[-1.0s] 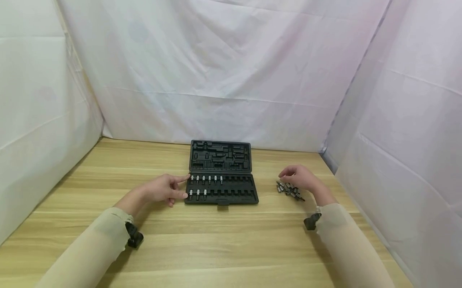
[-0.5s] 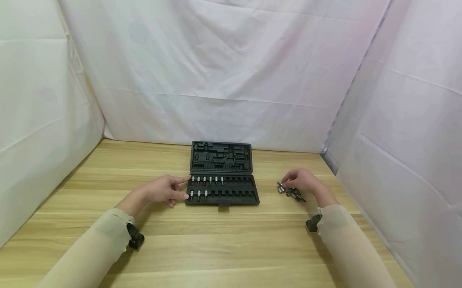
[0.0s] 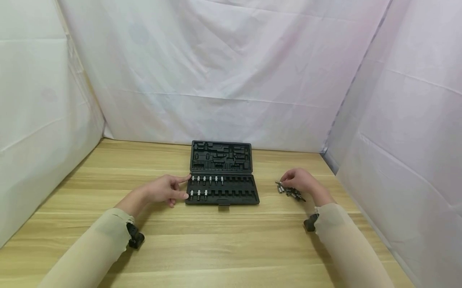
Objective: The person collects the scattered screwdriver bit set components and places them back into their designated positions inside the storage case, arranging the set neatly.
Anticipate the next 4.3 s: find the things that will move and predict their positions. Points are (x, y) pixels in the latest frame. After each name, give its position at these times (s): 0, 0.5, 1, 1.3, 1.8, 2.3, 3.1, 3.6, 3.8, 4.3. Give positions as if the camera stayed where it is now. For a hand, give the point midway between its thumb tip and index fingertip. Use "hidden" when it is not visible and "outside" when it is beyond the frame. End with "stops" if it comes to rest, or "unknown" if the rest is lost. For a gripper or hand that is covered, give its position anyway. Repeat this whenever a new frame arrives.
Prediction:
silver screwdriver bit socket: (279, 183) (273, 172) (264, 170) (259, 170) (256, 165) (250, 165) (234, 174) (230, 177) stops
right hand: (283, 184) (276, 174) (266, 167) (262, 165) (257, 164) (250, 166) (234, 173) (230, 177) stops

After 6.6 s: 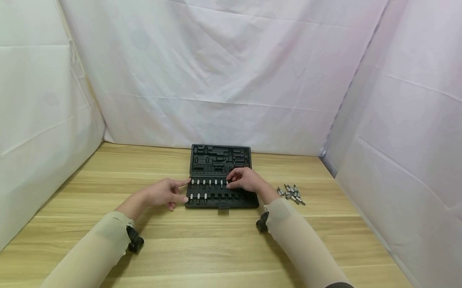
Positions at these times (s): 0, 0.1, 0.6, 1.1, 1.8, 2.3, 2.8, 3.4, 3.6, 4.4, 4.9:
silver screwdriver bit socket: (301, 202) (301, 202) (301, 202) (301, 202) (301, 202) (301, 202) (301, 202) (302, 202) (303, 203) (282, 184) (262, 177)
right hand: (227, 184) (227, 185) (228, 184) (228, 184) (244, 177) (276, 185) (301, 199) (303, 204) (304, 205) (283, 185) (263, 178)

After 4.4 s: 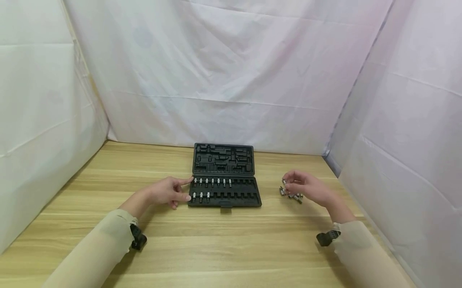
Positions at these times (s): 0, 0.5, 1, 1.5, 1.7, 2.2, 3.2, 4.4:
silver screwdriver bit socket: (284, 183) (265, 176) (256, 176) (248, 175) (245, 176) (239, 178) (236, 181) (235, 183)
right hand: (286, 185) (266, 177) (257, 176) (248, 175) (245, 176) (239, 179) (237, 182) (233, 176)

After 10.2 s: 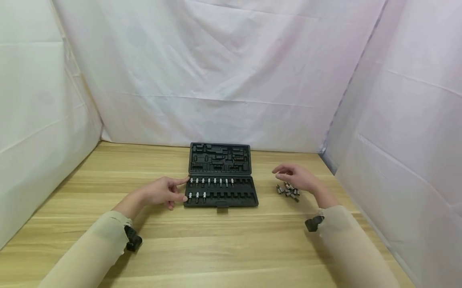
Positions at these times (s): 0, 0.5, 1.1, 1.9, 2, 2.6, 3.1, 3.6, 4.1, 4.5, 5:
silver screwdriver bit socket: (295, 198) (295, 197) (294, 196) (266, 176) (262, 175) (249, 169) (245, 170) (243, 172) (238, 179) stops
right hand: (276, 175) (294, 195) (299, 200) (267, 179) (263, 177) (249, 171) (246, 170) (242, 172) (238, 178) (238, 179) (240, 176)

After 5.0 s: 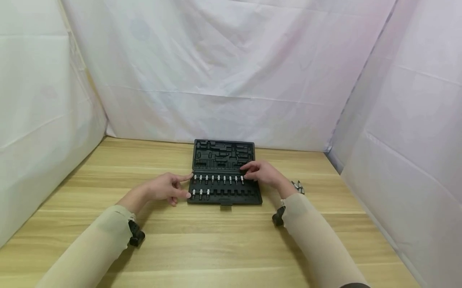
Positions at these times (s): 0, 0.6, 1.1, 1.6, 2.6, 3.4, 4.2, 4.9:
right hand: (243, 174) (240, 171) (239, 172) (239, 173) (239, 175) (278, 170) (306, 193) (310, 199)

